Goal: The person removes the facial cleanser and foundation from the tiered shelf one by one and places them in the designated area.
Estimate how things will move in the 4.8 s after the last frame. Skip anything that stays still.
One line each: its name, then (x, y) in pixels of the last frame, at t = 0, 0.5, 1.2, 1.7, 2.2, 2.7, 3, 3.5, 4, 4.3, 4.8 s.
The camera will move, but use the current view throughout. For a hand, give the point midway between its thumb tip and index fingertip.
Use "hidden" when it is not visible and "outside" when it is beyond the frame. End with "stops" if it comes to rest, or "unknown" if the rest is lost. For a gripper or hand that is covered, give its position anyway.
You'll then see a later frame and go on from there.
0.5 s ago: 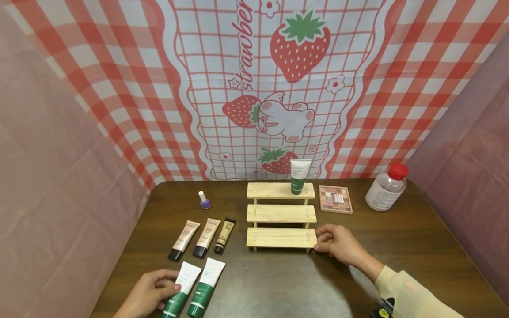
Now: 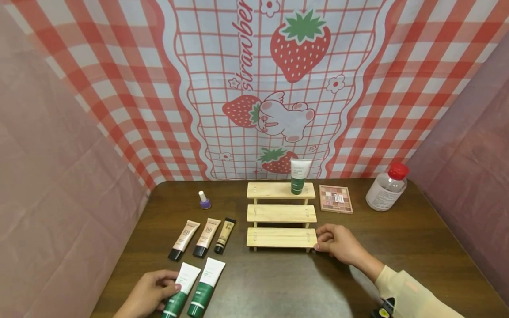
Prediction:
left hand: (182, 281) (180, 282) (205, 254) (268, 205) (286, 185) (291, 179) (293, 178) stops

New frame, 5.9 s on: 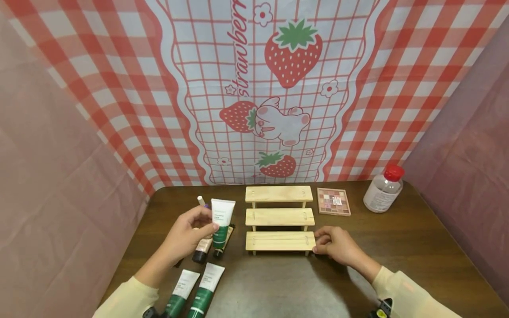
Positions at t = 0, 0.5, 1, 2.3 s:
white and green facial cleanser tube: (222, 223) (175, 251) (164, 278) hidden
left hand: (217, 222) (172, 248) (160, 272) unknown

